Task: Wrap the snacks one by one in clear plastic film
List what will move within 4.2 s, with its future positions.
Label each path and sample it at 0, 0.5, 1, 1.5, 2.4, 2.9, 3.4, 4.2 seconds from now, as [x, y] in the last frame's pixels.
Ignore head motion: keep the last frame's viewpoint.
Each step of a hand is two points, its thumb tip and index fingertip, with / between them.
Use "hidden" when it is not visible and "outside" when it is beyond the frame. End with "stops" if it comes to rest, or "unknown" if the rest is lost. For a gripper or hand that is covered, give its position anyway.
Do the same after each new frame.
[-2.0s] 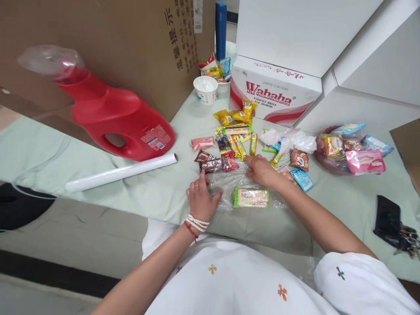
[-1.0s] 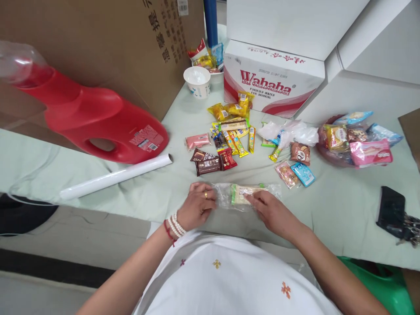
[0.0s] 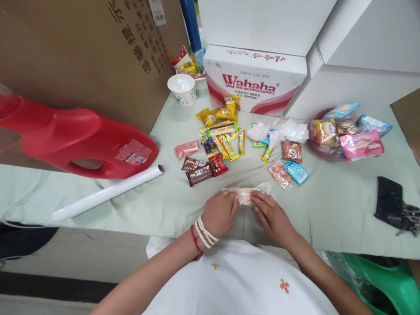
green-edged cracker pack: [245, 197] [247, 198] [236, 199] [239, 191] [319, 144] [360, 121] [356, 122] [362, 123]
clear plastic film sheet: [247, 195] [248, 198] [235, 200] [238, 192] [321, 144] [360, 121] [356, 122] [362, 123]
left hand: [236, 197]/[238, 201] [235, 196]/[233, 187] [240, 200]/[234, 194] [237, 182]/[239, 189] unknown
right hand: [257, 207]/[248, 197] [266, 196]/[265, 196] [250, 204]/[238, 195] [237, 204]/[237, 184] unknown

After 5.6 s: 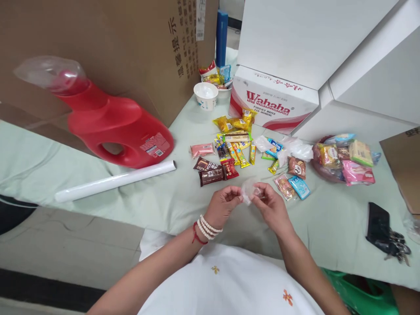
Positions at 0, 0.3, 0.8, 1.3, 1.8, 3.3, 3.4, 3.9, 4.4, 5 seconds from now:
clear plastic film sheet: [248, 192] [247, 185] [234, 187] [252, 180] [249, 180] [250, 179] [250, 179] [253, 190] [258, 198] [246, 199]
left hand: [246, 197]/[242, 194] [231, 194]/[228, 189] [202, 165]/[198, 159] [245, 194]/[250, 192] [244, 199]/[247, 179] [246, 189]/[245, 187] [246, 189]/[244, 187] [246, 191]/[248, 194] [245, 192]/[245, 192] [219, 196]/[214, 201]
right hand: [254, 195]/[256, 188] [268, 187]/[270, 186] [277, 199]/[277, 199] [262, 205]/[260, 207] [254, 195]/[251, 189] [257, 193]/[256, 193] [258, 193]/[258, 194] [270, 200]/[270, 202] [274, 194]/[273, 188] [271, 195]/[270, 198]

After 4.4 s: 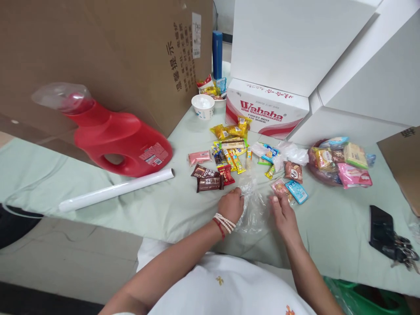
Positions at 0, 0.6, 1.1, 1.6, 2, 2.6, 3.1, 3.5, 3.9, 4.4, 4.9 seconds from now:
clear plastic film sheet: [254, 203] [240, 205] [244, 218] [252, 215] [238, 220] stops
green-edged cracker pack with dark stripe: [233, 144] [233, 144] [233, 144] [233, 144] [233, 144] [242, 169] [261, 212] [242, 210] [232, 218] stops
green-edged cracker pack: [264, 160] [264, 160] [264, 160] [264, 160] hidden hidden hidden hidden [266, 155] [262, 156] [240, 211]
left hand: [242, 198]/[242, 197] [213, 202]/[210, 208] [220, 213]/[225, 205] [232, 219]/[231, 196] [229, 220]/[228, 197] [230, 225]/[227, 195] [224, 225]/[224, 191] [215, 224]/[224, 207] [212, 227]/[220, 209] [216, 231]/[220, 205] [216, 236]/[218, 204]
right hand: [269, 199]/[269, 193] [267, 200]/[267, 203] [271, 202]/[269, 204] [287, 224]/[287, 219] [254, 158]/[250, 155] [247, 180]/[242, 163] [269, 223]/[263, 205] [254, 209]/[247, 195] [267, 155]/[269, 155] [266, 165]/[268, 154] [250, 222]/[241, 202]

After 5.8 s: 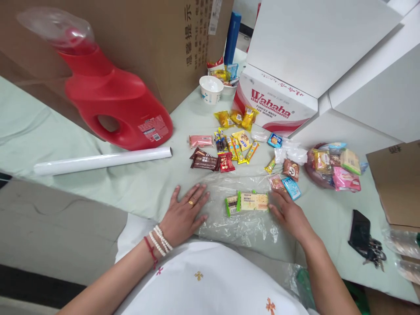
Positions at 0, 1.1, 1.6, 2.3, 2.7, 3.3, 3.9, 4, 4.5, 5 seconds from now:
clear plastic film sheet: [240, 212] [240, 212] [240, 212] [231, 189] [233, 187] [227, 187] [234, 192] [235, 192] [244, 193] [246, 197]
green-edged cracker pack with dark stripe: [234, 206] [234, 206] [234, 206] [234, 206] [234, 206] [232, 195] [238, 195] [237, 195] [243, 193] [245, 198]
green-edged cracker pack: [253, 201] [236, 207] [239, 197] [239, 197] [239, 197] [234, 196] [239, 196] [238, 196] [242, 196] [241, 200]
left hand: [204, 214]/[212, 193] [205, 224]/[213, 197] [193, 229]/[212, 212] [198, 199]/[197, 201] [209, 208]/[225, 205] [209, 199]/[219, 189] [204, 203]/[209, 197] [212, 197]/[209, 186] [235, 201]/[239, 202] [234, 197]/[230, 182]
right hand: [270, 206]/[268, 194] [243, 210]/[232, 197] [260, 237]/[254, 218] [257, 189]/[256, 192] [242, 177]/[237, 162] [244, 211]/[228, 207] [244, 218]/[233, 205] [244, 218]/[235, 200] [244, 216]/[233, 204] [261, 202]/[259, 203]

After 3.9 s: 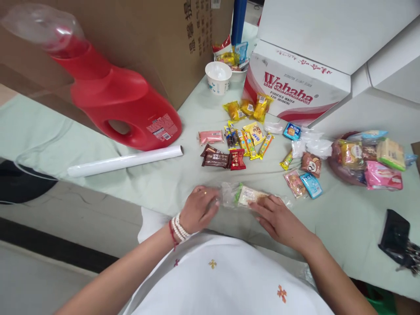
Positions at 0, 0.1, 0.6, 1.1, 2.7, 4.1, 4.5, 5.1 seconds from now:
green-edged cracker pack: [391, 154] [391, 154] [391, 154] [391, 154] hidden outside outside outside
clear plastic film sheet: [248, 197] [250, 198] [258, 199] [259, 202] [374, 144] outside outside hidden
green-edged cracker pack with dark stripe: [253, 200] [251, 201] [259, 199] [262, 203] [376, 146] outside outside hidden
green-edged cracker pack: [253, 197] [252, 198] [257, 197] [257, 201] [375, 142] outside outside hidden
red bowl of wrapped snacks: [360, 159] [360, 159] [360, 159] [360, 159] [360, 159] [410, 183] outside outside
left hand: [218, 202]/[222, 195] [225, 196]/[221, 184] [248, 201]/[253, 201] [248, 196]/[243, 179] [205, 209]/[203, 202] unknown
right hand: [259, 218]/[247, 205] [258, 218]/[249, 200] [259, 216]/[247, 204] [277, 202]/[275, 202] [381, 148]/[373, 146] [392, 199]/[387, 197] [405, 182]/[407, 178] [326, 183]/[320, 176]

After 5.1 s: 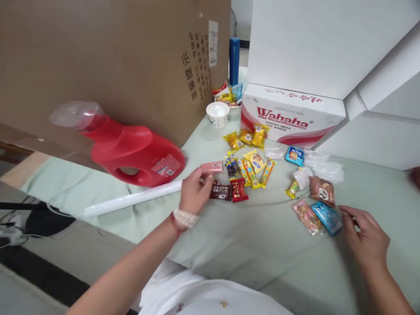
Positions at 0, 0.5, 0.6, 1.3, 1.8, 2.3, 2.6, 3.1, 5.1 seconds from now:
white paper cup: [218, 115] [221, 117] [223, 117] [274, 233] [280, 213] [283, 197] [288, 222] [292, 232] hidden
crumpled wad of plastic film: [218, 110] [221, 111] [223, 111] [257, 159] [310, 233] [313, 161] [317, 158] [333, 163] [333, 163]
left hand: [211, 174]/[212, 175] [221, 115]/[220, 121] [222, 119]/[222, 124] [253, 252]/[269, 252] [254, 245]/[272, 241] [279, 218]/[287, 214] [278, 241]/[284, 242] [281, 258]/[288, 264] [204, 245]/[210, 239]
right hand: [342, 215]/[334, 206] [368, 256]/[358, 244] [376, 260]/[366, 247] [264, 234]/[260, 221] [311, 233]/[303, 218] [312, 168]/[316, 156] [321, 163]/[325, 147] [334, 244]/[324, 219] unknown

